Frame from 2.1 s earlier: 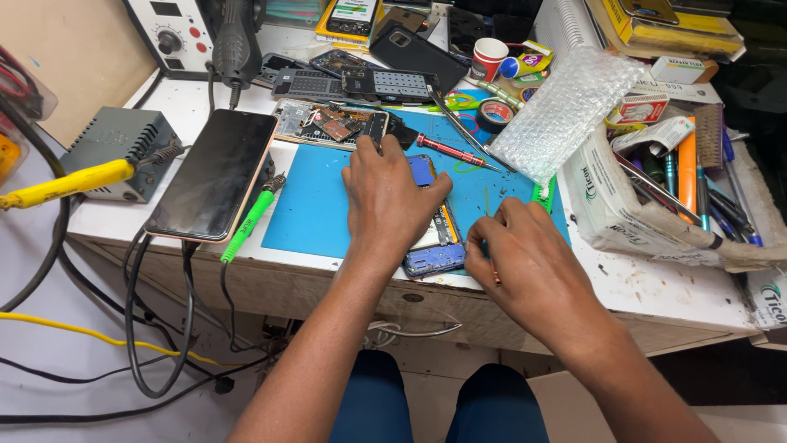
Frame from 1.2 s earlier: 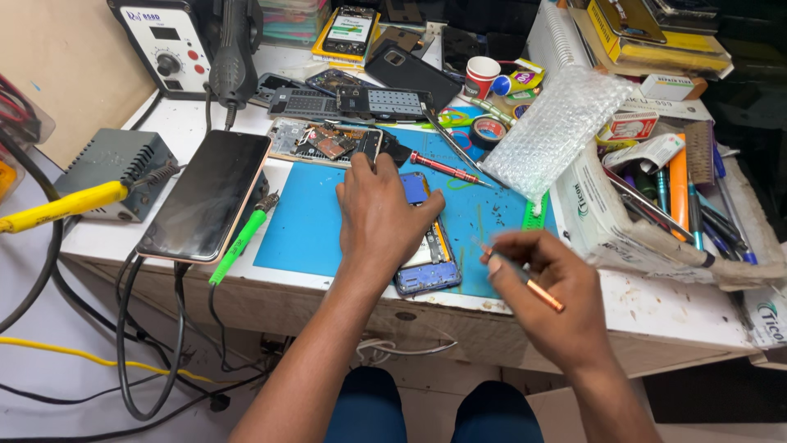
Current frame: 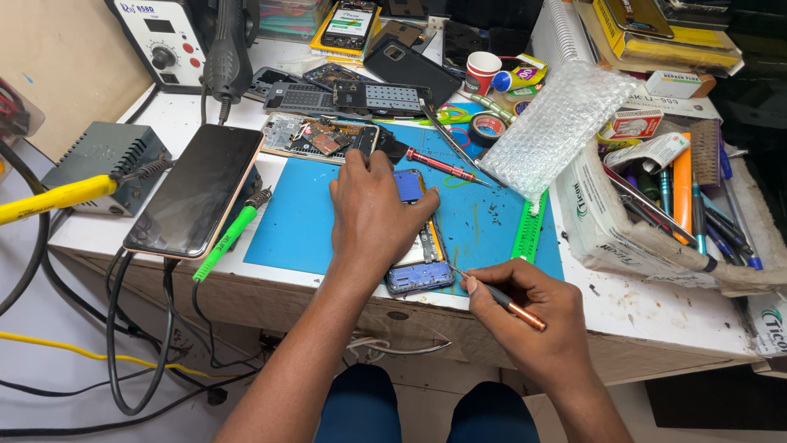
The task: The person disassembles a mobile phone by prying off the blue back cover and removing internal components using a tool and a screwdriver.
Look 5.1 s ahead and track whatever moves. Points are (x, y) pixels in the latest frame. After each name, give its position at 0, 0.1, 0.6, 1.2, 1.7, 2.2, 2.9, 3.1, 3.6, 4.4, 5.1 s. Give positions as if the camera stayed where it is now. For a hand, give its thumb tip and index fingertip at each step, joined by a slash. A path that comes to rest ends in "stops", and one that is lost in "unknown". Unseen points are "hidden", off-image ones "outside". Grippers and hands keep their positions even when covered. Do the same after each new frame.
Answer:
copper-handled craft knife: (507, 303) (505, 301) (505, 304) (507, 299) (469, 280) (544, 259) (510, 294) (508, 292) (502, 292) stops
right hand: (472, 288)/(471, 277) (471, 286)/(469, 275) (471, 285)/(469, 276) (472, 278)/(473, 267) (442, 264)/(448, 247) (508, 224)/(521, 228) (479, 273)/(483, 281) (476, 273)/(481, 280) (469, 271)/(473, 277) (468, 272)/(472, 277) (469, 265)/(473, 274)

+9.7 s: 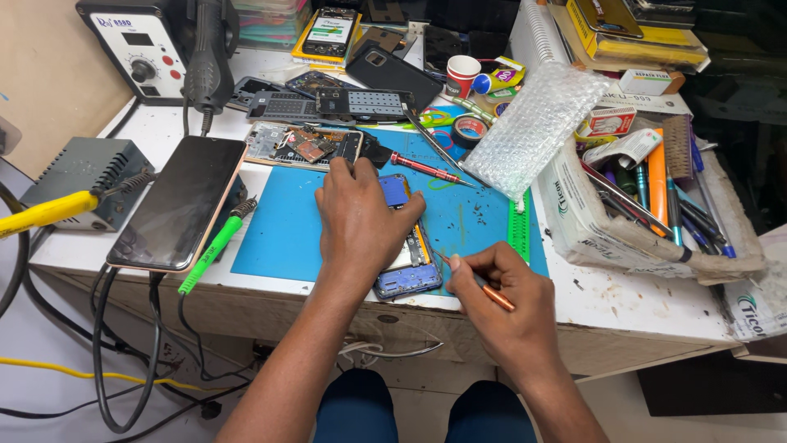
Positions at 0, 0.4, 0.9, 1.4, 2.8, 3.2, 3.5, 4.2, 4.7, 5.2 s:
copper-handled craft knife: (483, 287) (485, 288) (486, 284) (486, 283) (486, 281) (494, 285) (474, 264) (512, 262) (488, 295) (481, 293)
right hand: (455, 265)/(461, 274) (456, 266)/(460, 275) (458, 263)/(462, 273) (458, 265)/(462, 274) (457, 263)/(461, 268) (465, 260)/(466, 262) (443, 256)/(441, 239) (481, 231)/(480, 207) (458, 275)/(465, 282) (454, 272)/(461, 279)

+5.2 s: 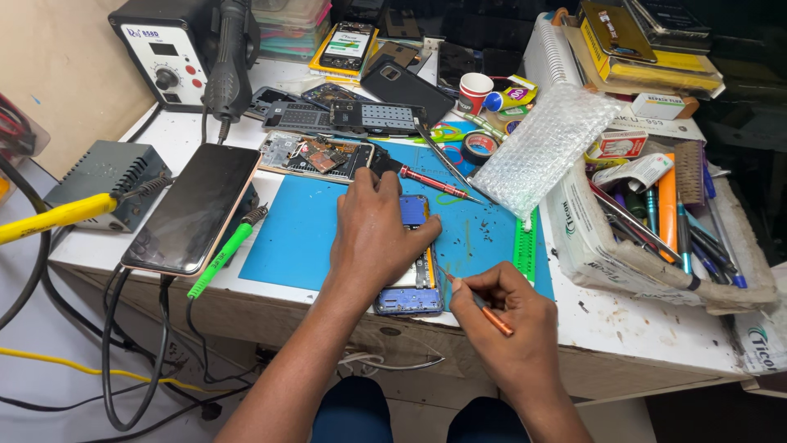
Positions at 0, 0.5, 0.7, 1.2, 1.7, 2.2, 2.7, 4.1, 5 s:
copper-handled craft knife: (483, 309) (480, 303) (480, 308) (482, 301) (484, 301) (484, 300) (479, 296) (478, 293) (489, 313)

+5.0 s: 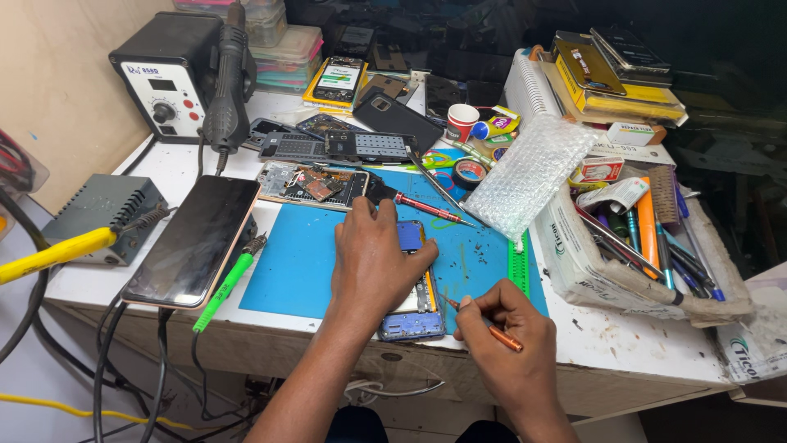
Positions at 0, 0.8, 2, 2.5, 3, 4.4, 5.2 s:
copper-handled craft knife: (489, 329) (487, 324) (482, 316) (498, 312) hidden (506, 289) (474, 297)
left hand: (432, 244)/(391, 213) (431, 245)/(391, 216) (432, 248)/(393, 219) (431, 245)/(391, 220) (430, 240)/(392, 216) (420, 230)/(391, 219) (421, 232)/(393, 217)
right hand: (466, 302)/(472, 322) (463, 297)/(469, 314) (459, 288)/(465, 305) (472, 284)/(466, 274) (460, 278)/(471, 264) (476, 270)/(465, 247) (448, 281)/(450, 285)

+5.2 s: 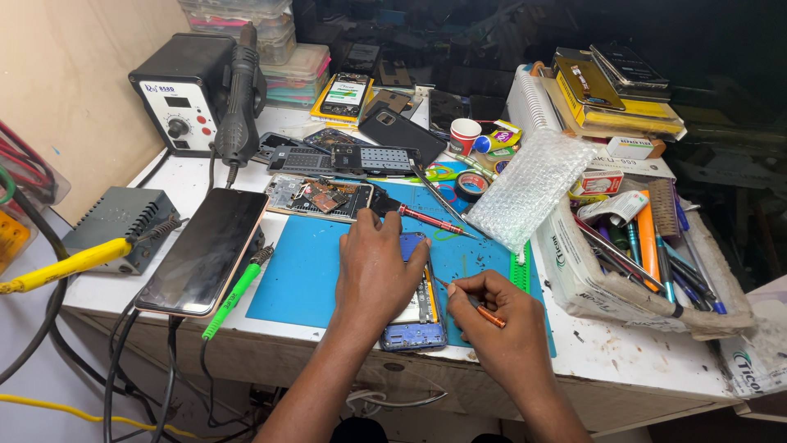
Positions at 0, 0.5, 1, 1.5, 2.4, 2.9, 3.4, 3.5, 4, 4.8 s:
copper-handled craft knife: (477, 308) (480, 299) (477, 305) (478, 307) (476, 305) (481, 301) (487, 285) (478, 291) (477, 300) (477, 298)
right hand: (452, 292)/(453, 296) (459, 286)/(458, 281) (454, 288)/(455, 294) (453, 288)/(455, 295) (452, 286)/(453, 292) (458, 283)/(457, 291) (461, 266)/(458, 264) (450, 275)/(452, 271) (453, 289)/(454, 286) (456, 285)/(455, 287)

